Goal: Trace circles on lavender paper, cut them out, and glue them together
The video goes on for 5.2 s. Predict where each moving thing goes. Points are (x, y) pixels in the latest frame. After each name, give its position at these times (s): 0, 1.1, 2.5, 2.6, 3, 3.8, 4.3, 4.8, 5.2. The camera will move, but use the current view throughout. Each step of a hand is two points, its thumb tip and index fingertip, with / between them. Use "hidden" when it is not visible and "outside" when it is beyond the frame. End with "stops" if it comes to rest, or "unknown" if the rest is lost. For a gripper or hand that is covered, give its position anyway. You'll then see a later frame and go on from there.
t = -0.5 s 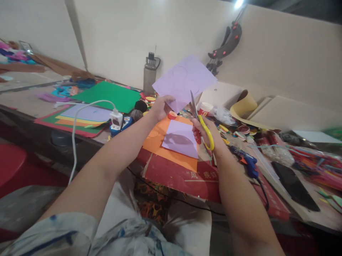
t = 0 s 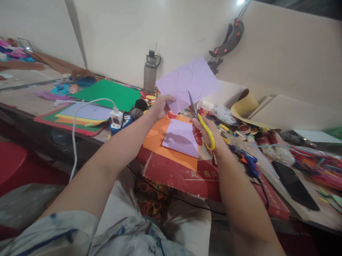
lavender paper with traced circles: (187, 85) hidden (194, 97) (194, 97) (195, 101) (182, 107) (183, 108) (182, 108) (186, 109)

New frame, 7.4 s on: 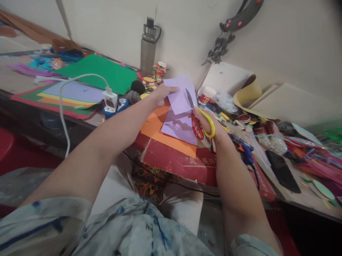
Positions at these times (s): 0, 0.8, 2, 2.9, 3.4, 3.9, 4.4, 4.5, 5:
scissors with yellow and red handles: (196, 111) (196, 109) (196, 110) (209, 99) (210, 99) (204, 101) (198, 104) (203, 101) (222, 103)
lavender paper with traced circles: (181, 94) (188, 96) (188, 100) (187, 101) (188, 102) (182, 93) (180, 89) (177, 80) (195, 93)
left hand: (180, 90)/(180, 86) (185, 94)/(186, 90) (186, 99)/(188, 95) (195, 99)/(192, 94) (197, 93)/(193, 91) (186, 81)/(183, 79) (181, 74)/(178, 73) (173, 68)/(169, 68) (190, 87)/(185, 84)
right hand: (189, 104)/(190, 117) (190, 103)/(194, 117) (189, 102)/(194, 116) (198, 97)/(201, 99) (198, 97)/(200, 99) unknown

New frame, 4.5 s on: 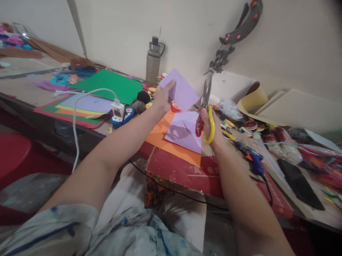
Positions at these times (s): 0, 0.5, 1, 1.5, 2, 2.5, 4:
scissors with yellow and red handles: (206, 110) (226, 111) (205, 110) (201, 113) (201, 113) (200, 115) (204, 115)
lavender paper with traced circles: (180, 90) (198, 101) (185, 80) (194, 88) (194, 88) (193, 89) (185, 100)
left hand: (176, 79)/(173, 79) (193, 96)/(188, 93) (179, 85)/(176, 79) (188, 91)/(184, 82) (188, 91)/(184, 83) (187, 93)/(184, 82) (188, 101)/(185, 98)
right hand: (198, 107)/(199, 113) (212, 111)/(219, 107) (195, 110)/(199, 114) (193, 110)/(194, 118) (193, 110)/(194, 119) (191, 110)/(193, 121) (197, 108)/(198, 119)

